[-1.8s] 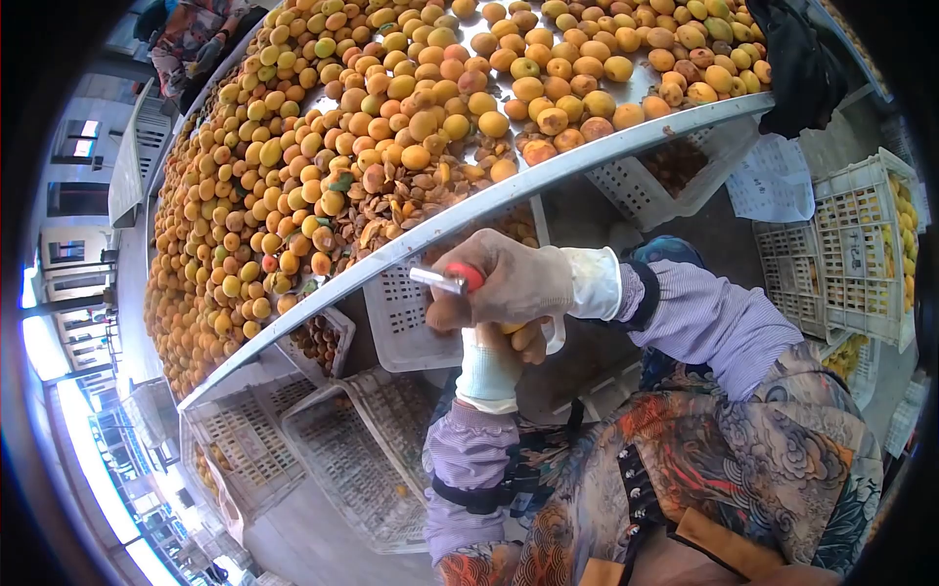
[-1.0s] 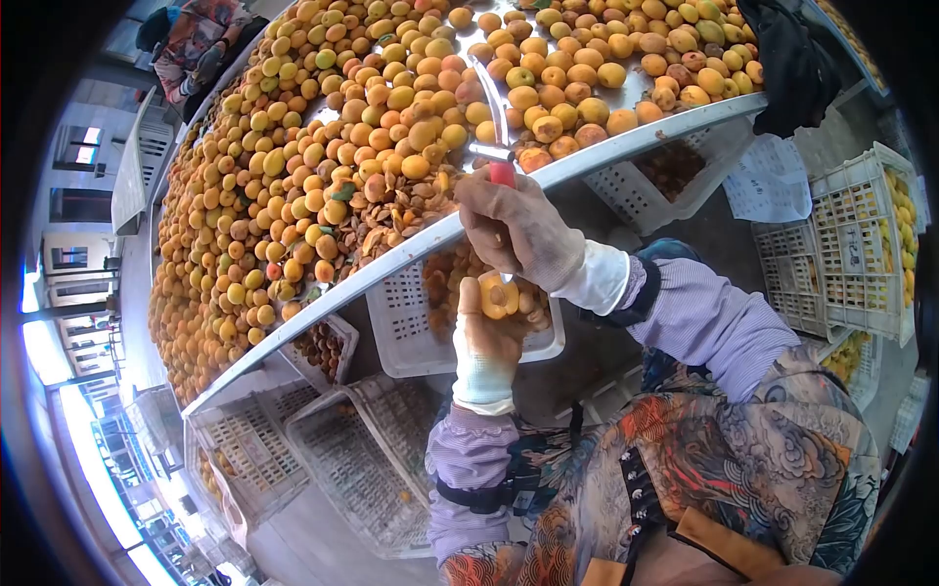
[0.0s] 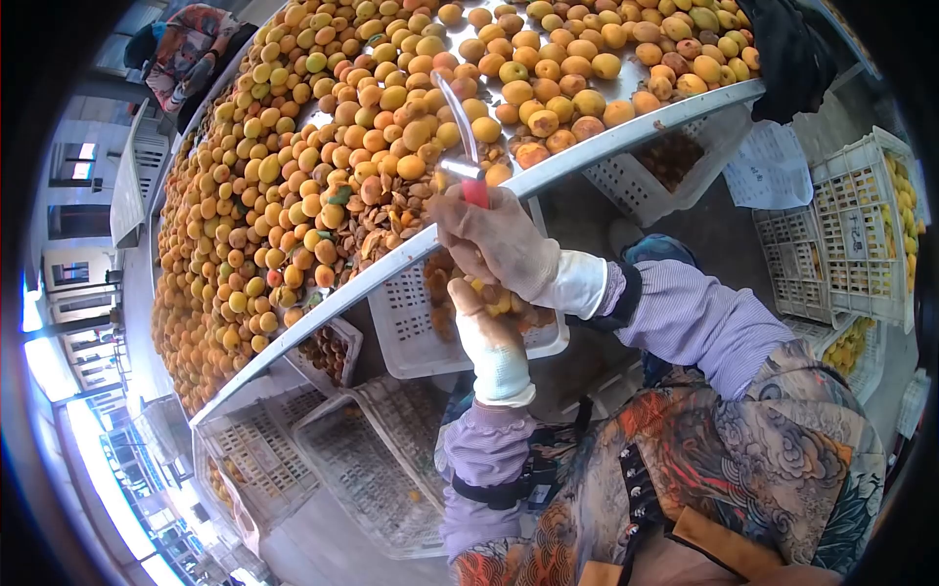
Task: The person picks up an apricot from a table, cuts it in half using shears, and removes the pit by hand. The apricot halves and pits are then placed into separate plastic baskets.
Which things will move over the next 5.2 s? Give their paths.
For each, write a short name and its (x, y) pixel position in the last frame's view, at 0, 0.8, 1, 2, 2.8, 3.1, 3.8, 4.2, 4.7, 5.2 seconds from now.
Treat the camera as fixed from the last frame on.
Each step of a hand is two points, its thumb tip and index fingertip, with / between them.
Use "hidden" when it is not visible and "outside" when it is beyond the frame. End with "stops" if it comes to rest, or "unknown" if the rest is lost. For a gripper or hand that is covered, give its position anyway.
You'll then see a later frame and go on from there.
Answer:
red-handled curved knife: (474, 183) (484, 168) (529, 116) (624, 70) (578, 77) (506, 191) (468, 260) (474, 261) (474, 269) (464, 276)
yellow apricot half: (494, 297) (505, 296) (477, 286) hidden hidden hidden hidden hidden hidden hidden
orange apricot: hidden hidden hidden (461, 99) (478, 99) (456, 194) (429, 267) stops
left hand: (454, 280)/(490, 292) (464, 278)/(502, 289) (439, 272)/(487, 260) (479, 99)/(464, 87) (483, 95)/(458, 81) (449, 207)/(435, 173) (435, 283)/(390, 243) (429, 286)/(390, 244) (425, 285)/(401, 246) (421, 279)/(412, 246)
right hand: (445, 208)/(451, 236) (448, 185)/(455, 223) (494, 121)/(491, 165) (626, 46)/(598, 57) (579, 78)/(559, 99) (515, 197)/(518, 224) (474, 268)/(487, 283) (480, 269)/(486, 287) (478, 275)/(484, 293) (468, 281)/(487, 306)

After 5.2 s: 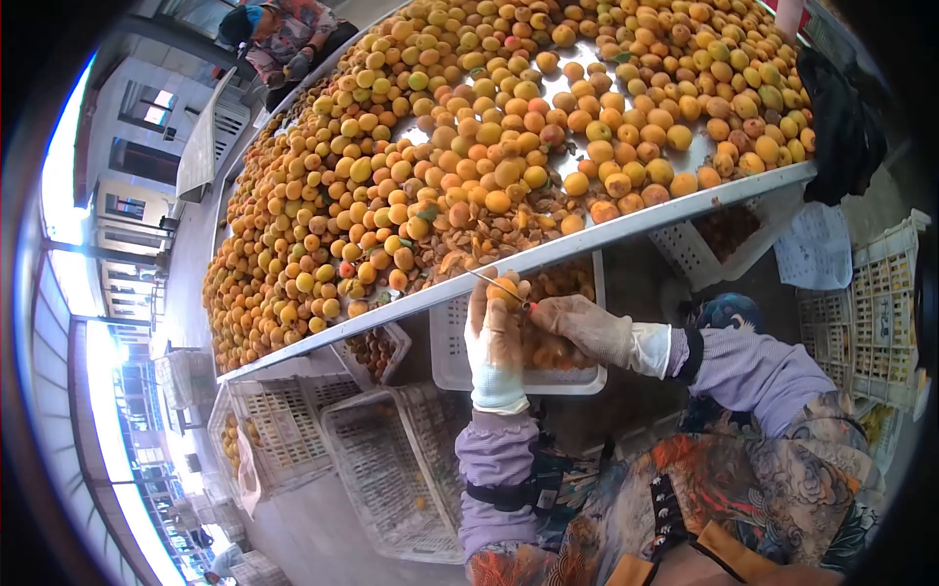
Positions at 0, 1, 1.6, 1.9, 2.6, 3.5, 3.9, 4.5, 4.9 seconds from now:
left hand: (496, 301)/(490, 272) (486, 301)/(500, 277) (475, 303)/(503, 283) (503, 304)/(493, 272) (485, 298)/(521, 294) (493, 293)/(519, 288) (489, 295)/(524, 288) (475, 302)/(517, 298) (470, 308)/(495, 289)
right hand: (535, 311)/(544, 336) (535, 315)/(539, 336) (536, 327)/(542, 357) (534, 305)/(534, 347) (536, 318)/(537, 353) (533, 313)/(535, 343) (533, 317)/(527, 343) (526, 322)/(532, 354) (526, 305)/(523, 328)

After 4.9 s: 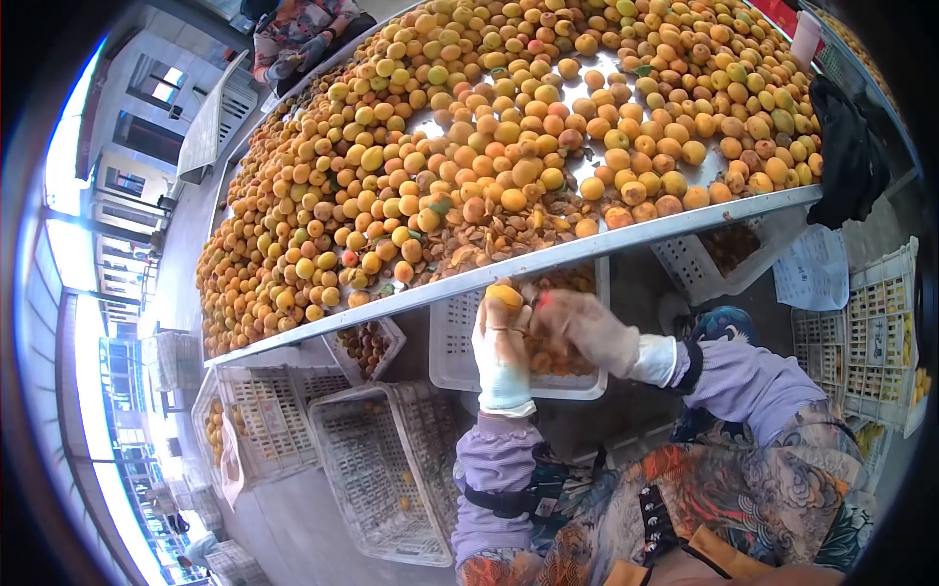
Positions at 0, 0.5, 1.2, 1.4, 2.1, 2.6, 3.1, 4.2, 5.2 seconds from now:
red-handled curved knife: (543, 299) (544, 266) (513, 290) (527, 273) (535, 266) (523, 275) (617, 213) (686, 183) (553, 282)
orange apricot: (503, 300) (543, 304) (518, 316) (511, 319) (530, 316) hidden hidden hidden hidden
orange apricot: hidden hidden hidden hidden hidden hidden hidden (594, 124) (513, 273)
left hand: (484, 302)/(508, 286) (558, 306)/(535, 290) (490, 307)/(519, 300) (477, 312)/(512, 311) (550, 321)/(527, 303) (477, 322)/(469, 322) (523, 236)/(512, 217) (602, 147)/(599, 121) (506, 293)/(496, 253)
right hand: (543, 302)/(537, 325) (535, 277)/(532, 283) (506, 305)/(510, 304) (517, 290)/(515, 300) (524, 280)/(522, 291) (520, 289)/(520, 284) (611, 218)/(597, 233) (690, 182)/(662, 203) (562, 284)/(559, 331)

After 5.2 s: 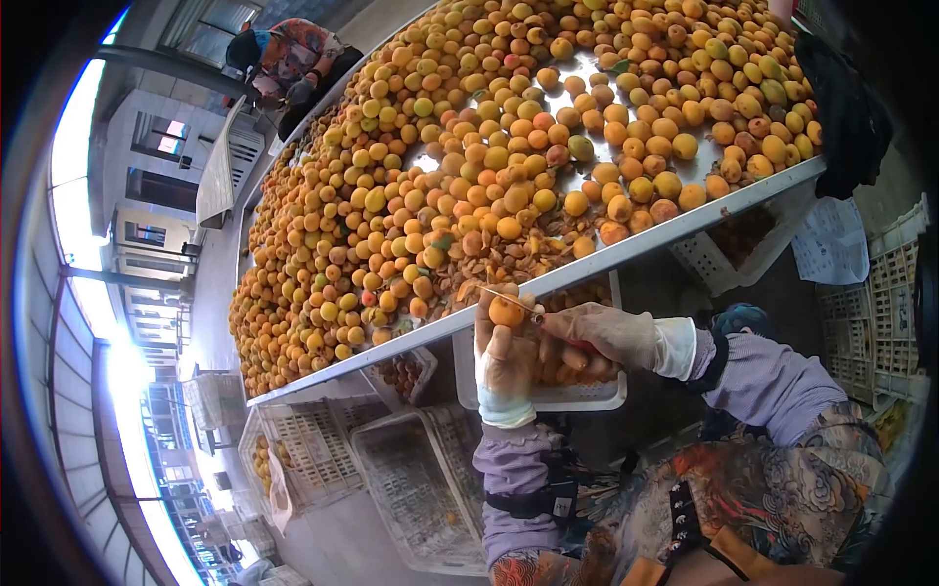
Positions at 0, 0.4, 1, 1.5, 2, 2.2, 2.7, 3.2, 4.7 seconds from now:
red-handled curved knife: (543, 315) (543, 318) (550, 324) (542, 331) (543, 334) (542, 340) (543, 335) (543, 335) (547, 299)
orange apricot: (506, 309) (507, 310) (515, 311) (514, 320) (517, 318) (517, 319) (522, 319) (525, 319) (496, 340)
left hand: (499, 331)/(490, 290) (498, 332)/(493, 290) (505, 331)/(505, 289) (513, 335)/(513, 295) (501, 325)/(526, 301) (494, 323)/(527, 302) (499, 322)/(527, 305) (511, 321)/(538, 313) (489, 345)/(496, 320)
right hand: (550, 317)/(555, 360) (551, 322)/(556, 362) (558, 325)/(561, 368) (552, 330)/(559, 375) (549, 330)/(560, 379) (548, 338)/(556, 377) (550, 331)/(554, 370) (550, 332)/(556, 371) (547, 306)/(551, 337)

